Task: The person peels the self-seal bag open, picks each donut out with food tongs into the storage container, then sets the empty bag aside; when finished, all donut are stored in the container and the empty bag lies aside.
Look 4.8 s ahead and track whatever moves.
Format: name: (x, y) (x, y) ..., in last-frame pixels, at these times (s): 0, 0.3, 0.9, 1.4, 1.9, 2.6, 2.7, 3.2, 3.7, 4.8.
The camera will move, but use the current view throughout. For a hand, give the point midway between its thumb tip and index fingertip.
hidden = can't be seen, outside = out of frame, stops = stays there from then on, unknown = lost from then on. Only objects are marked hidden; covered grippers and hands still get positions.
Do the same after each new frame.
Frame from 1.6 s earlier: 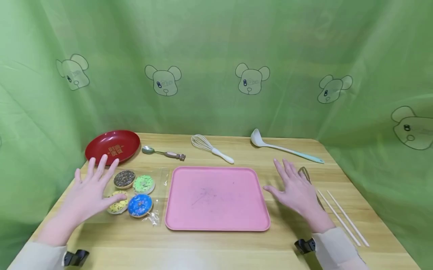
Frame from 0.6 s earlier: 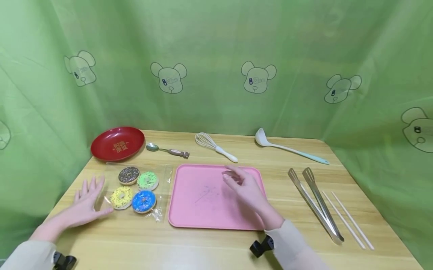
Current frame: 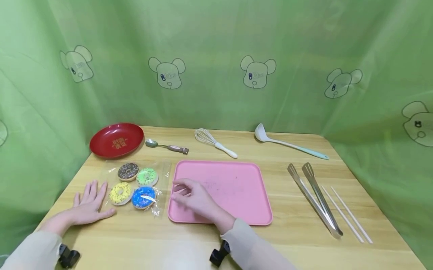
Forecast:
right hand: (183, 188) (167, 202) (164, 209) (169, 209) (169, 207) (181, 202) (182, 203) (180, 200) (173, 193) (178, 186)

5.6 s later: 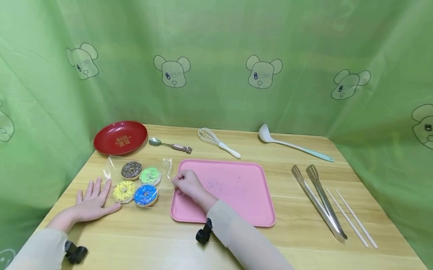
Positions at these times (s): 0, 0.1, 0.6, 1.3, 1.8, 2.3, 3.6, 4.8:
left hand: (127, 190) (127, 190) (127, 191) (127, 190) (127, 191) (127, 189) (118, 190) (136, 181)
right hand: (185, 181) (186, 182) (188, 184) (178, 173) (185, 176) (188, 177) (195, 175) (309, 187)

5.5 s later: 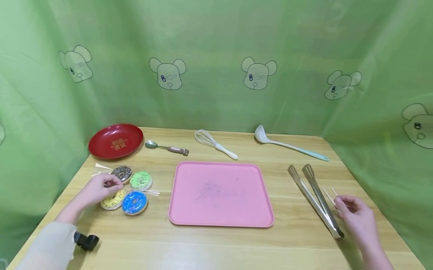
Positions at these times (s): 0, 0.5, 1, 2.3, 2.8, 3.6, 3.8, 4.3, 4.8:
metal food tongs: (315, 200) (315, 200) (314, 199) (293, 181) (273, 181) (233, 181) (219, 185) (189, 193) (177, 196)
left hand: (135, 186) (131, 181) (127, 177) (126, 187) (125, 182) (117, 176) stops
right hand: (344, 198) (334, 199) (324, 198) (306, 187) (289, 187) (249, 186) (236, 188) (209, 194) (196, 196)

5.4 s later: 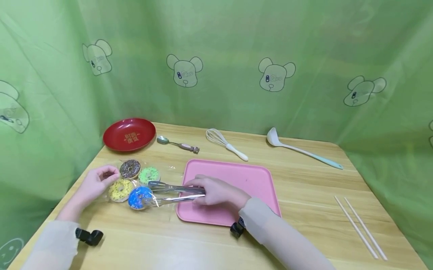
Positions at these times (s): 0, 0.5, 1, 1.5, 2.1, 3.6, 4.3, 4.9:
metal food tongs: (179, 194) (177, 196) (178, 196) (186, 196) (175, 194) (208, 194) (255, 192) (279, 192)
blue frosted donut: (140, 198) (140, 198) (140, 198) (140, 198) (140, 197) (169, 190) (217, 178) (247, 174)
right hand: (200, 195) (198, 196) (200, 197) (207, 197) (197, 194) (228, 194) (274, 197) (297, 198)

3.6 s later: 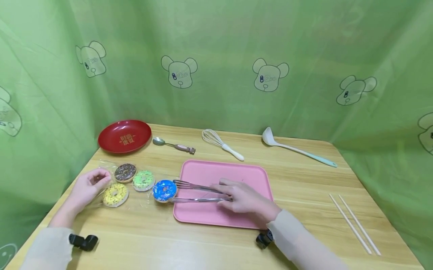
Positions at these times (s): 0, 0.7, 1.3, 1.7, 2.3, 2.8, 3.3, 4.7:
metal food tongs: (204, 194) (251, 191) (275, 191) (278, 193) (280, 194) (230, 193) (189, 192) (172, 180)
blue frosted donut: (165, 191) (213, 178) (242, 173) stops
right hand: (224, 193) (269, 195) (292, 196) (296, 198) (298, 201) (247, 195) (208, 193) (189, 181)

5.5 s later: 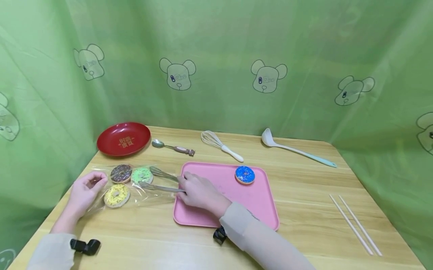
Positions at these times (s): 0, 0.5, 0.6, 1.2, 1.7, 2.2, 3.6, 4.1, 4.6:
metal food tongs: (171, 184) (172, 183) (175, 183) (203, 192) (229, 200) (266, 213) (249, 203) (222, 197) (195, 190)
green frosted donut: (142, 177) (142, 177) (144, 177) (169, 182) (197, 188) (232, 193) (240, 195) stops
right hand: (188, 184) (190, 184) (192, 184) (220, 194) (248, 204) (284, 219) (266, 207) (240, 201) (211, 193)

